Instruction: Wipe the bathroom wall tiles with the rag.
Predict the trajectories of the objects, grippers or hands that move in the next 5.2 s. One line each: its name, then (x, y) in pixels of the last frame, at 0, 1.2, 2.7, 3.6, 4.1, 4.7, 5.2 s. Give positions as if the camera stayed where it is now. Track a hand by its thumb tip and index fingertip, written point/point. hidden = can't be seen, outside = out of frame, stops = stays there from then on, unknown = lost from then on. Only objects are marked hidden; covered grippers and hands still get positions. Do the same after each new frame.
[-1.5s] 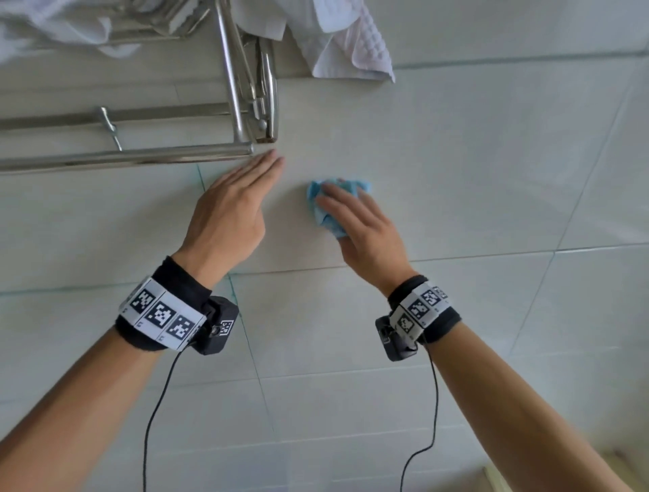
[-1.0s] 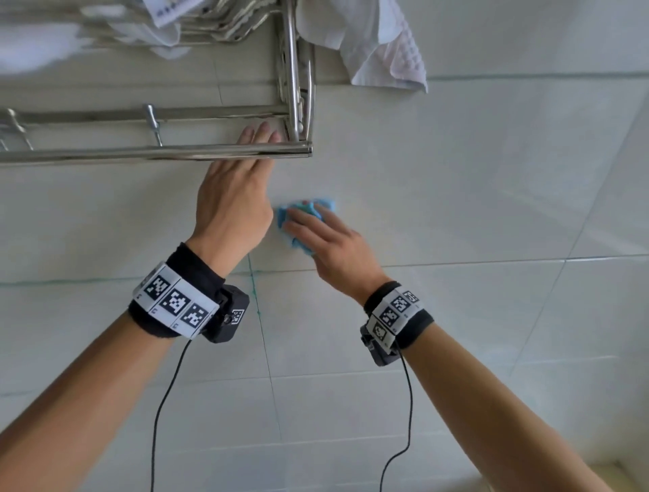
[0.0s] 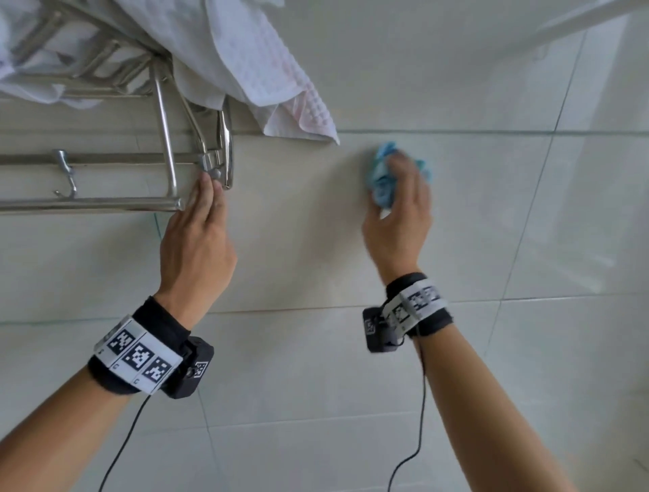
blue rag: (393, 174) (156, 186) (146, 205) (152, 250) (156, 237) (160, 233) (169, 253)
left hand: (211, 233)/(212, 191) (21, 262)/(32, 216) (44, 255)/(53, 200) (46, 261)/(54, 204) (57, 268)/(64, 211) (74, 278)/(73, 220) (77, 287)/(81, 231)
right hand: (378, 200)/(383, 168) (147, 209)/(147, 176) (147, 222)/(133, 197) (155, 274)/(134, 240) (159, 263)/(140, 225) (164, 261)/(144, 225) (172, 280)/(150, 247)

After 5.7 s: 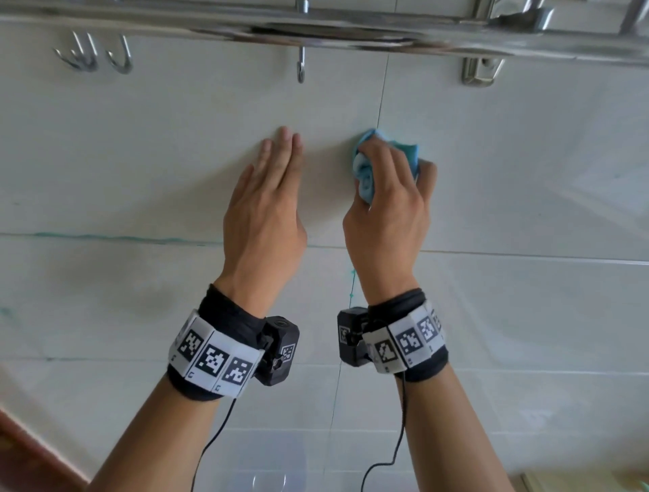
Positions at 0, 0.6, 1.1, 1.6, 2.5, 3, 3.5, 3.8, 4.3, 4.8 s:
blue rag: (382, 164) (418, 134) (384, 145) (362, 153) (414, 130) (414, 135) (393, 178) (374, 234) (372, 247) (368, 240)
left hand: (276, 207)/(291, 137) (278, 196)/(292, 135) (281, 170)/(292, 103) (273, 169)/(291, 104) (272, 175)/(293, 111) (276, 179)/(291, 116) (277, 185)/(292, 121) (283, 208)/(296, 146) (279, 233)/(299, 175) (272, 242)/(296, 185)
right hand: (379, 196)/(361, 155) (405, 163)/(396, 119) (388, 166)/(369, 129) (368, 175)/(339, 144) (416, 164)/(396, 118) (410, 168)/(391, 125) (388, 207)/(374, 168) (370, 257)/(360, 221) (365, 266)/(359, 234) (354, 254)/(358, 225)

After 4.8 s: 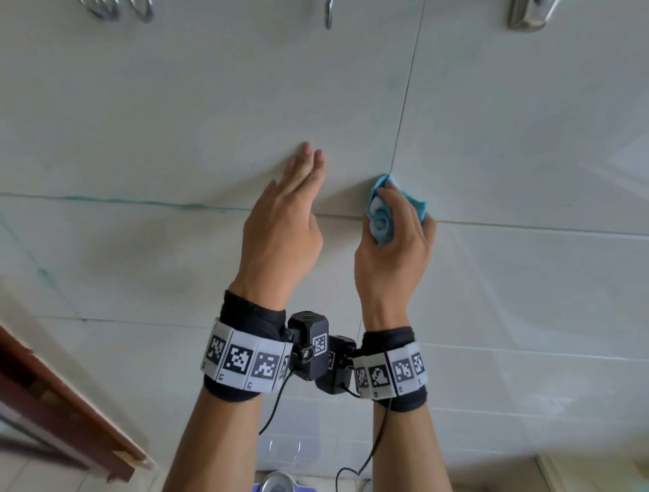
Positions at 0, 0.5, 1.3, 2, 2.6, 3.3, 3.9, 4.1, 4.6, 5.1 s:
blue rag: (392, 208) (386, 224) (397, 198) (343, 195) (361, 160) (333, 121) (250, 158) (214, 105) (216, 179) (406, 155)
left hand: (293, 208)/(319, 147) (298, 208)/(319, 147) (290, 206)/(320, 146) (224, 190)/(231, 123) (216, 206)/(224, 140) (186, 191)/(210, 137) (127, 191)/(126, 128) (107, 188)/(111, 127) (98, 186)/(105, 121) (227, 192)/(248, 131)
right hand: (378, 223)/(383, 192) (377, 243)/(372, 210) (382, 213)/(386, 186) (341, 218)/(330, 181) (343, 173)/(342, 140) (327, 154)/(314, 110) (252, 182)/(221, 154) (217, 127)/(183, 91) (222, 200)/(193, 177) (392, 172)/(390, 143)

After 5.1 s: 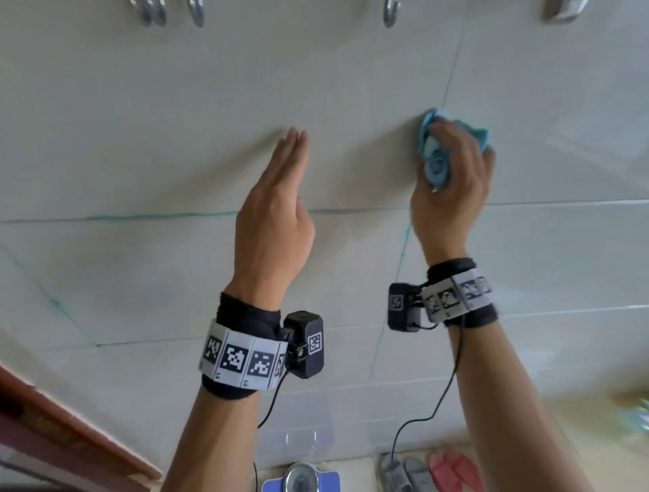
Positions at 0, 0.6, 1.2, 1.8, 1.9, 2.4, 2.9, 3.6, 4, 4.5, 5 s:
blue rag: (447, 146) (453, 193) (422, 235) (466, 228) (464, 218) (446, 220) (419, 234) (422, 237) (444, 227) (416, 228) (412, 258)
left hand: (281, 197)/(300, 134) (350, 195)/(373, 136) (351, 197)/(374, 138) (349, 199)/(375, 137) (349, 198)/(375, 137) (351, 197)/(373, 138) (351, 198)/(373, 138) (349, 210)/(371, 151) (347, 213)/(371, 155) stops
right hand: (432, 163)/(433, 136) (439, 209)/(437, 185) (413, 249)/(411, 225) (445, 230)/(457, 217) (446, 226)/(457, 209) (427, 231)/(435, 210) (411, 244)/(409, 227) (414, 244)/(413, 228) (429, 224)/(440, 214) (407, 236)/(406, 220) (403, 259)/(405, 245)

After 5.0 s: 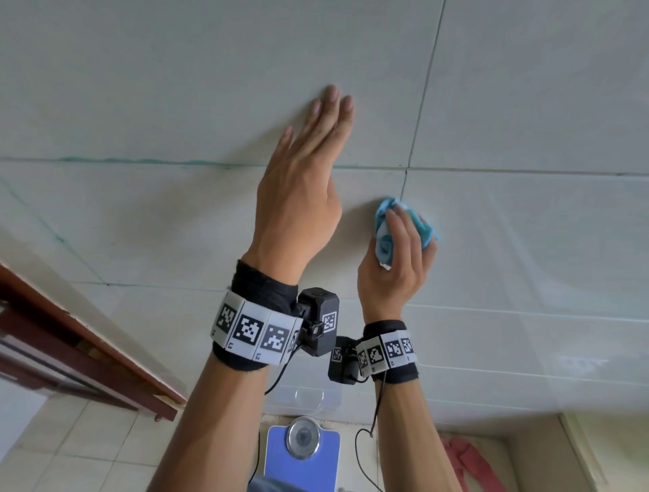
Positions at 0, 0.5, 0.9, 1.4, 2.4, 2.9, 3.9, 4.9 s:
blue rag: (401, 230) (406, 243) (401, 257) (398, 258) (402, 199) (412, 197) (411, 251) (345, 296)
left hand: (310, 171)/(341, 99) (312, 177)/(343, 107) (289, 187)/(310, 115) (284, 201)/(294, 133) (321, 228)/(235, 231) (321, 228)/(234, 232) (317, 230)/(235, 231) (306, 233)/(230, 225)
right hand: (391, 231)/(393, 215) (398, 245)/(396, 231) (393, 255)/(393, 242) (390, 258)/(390, 245) (390, 207)/(393, 188) (397, 204)/(402, 183) (395, 256)/(401, 243) (341, 308)/(339, 287)

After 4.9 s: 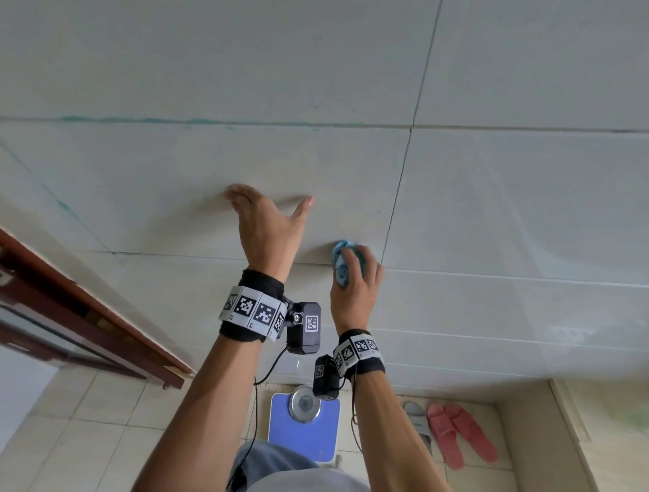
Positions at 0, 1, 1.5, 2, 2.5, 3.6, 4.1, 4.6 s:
blue rag: (347, 262) (355, 249) (359, 210) (316, 212) (306, 222) (157, 212) (176, 187) (81, 194)
left hand: (308, 196)/(233, 189) (248, 225)/(236, 186) (206, 231)/(207, 195) (156, 230)/(139, 200) (140, 232)/(135, 194) (49, 215)/(50, 177) (9, 208)/outside outside
right hand: (343, 274)/(341, 252) (345, 255)/(345, 238) (345, 217)/(349, 203) (307, 216)/(306, 208) (299, 219)/(315, 215) (149, 224)/(151, 202) (166, 189)/(176, 181) (72, 197)/(83, 185)

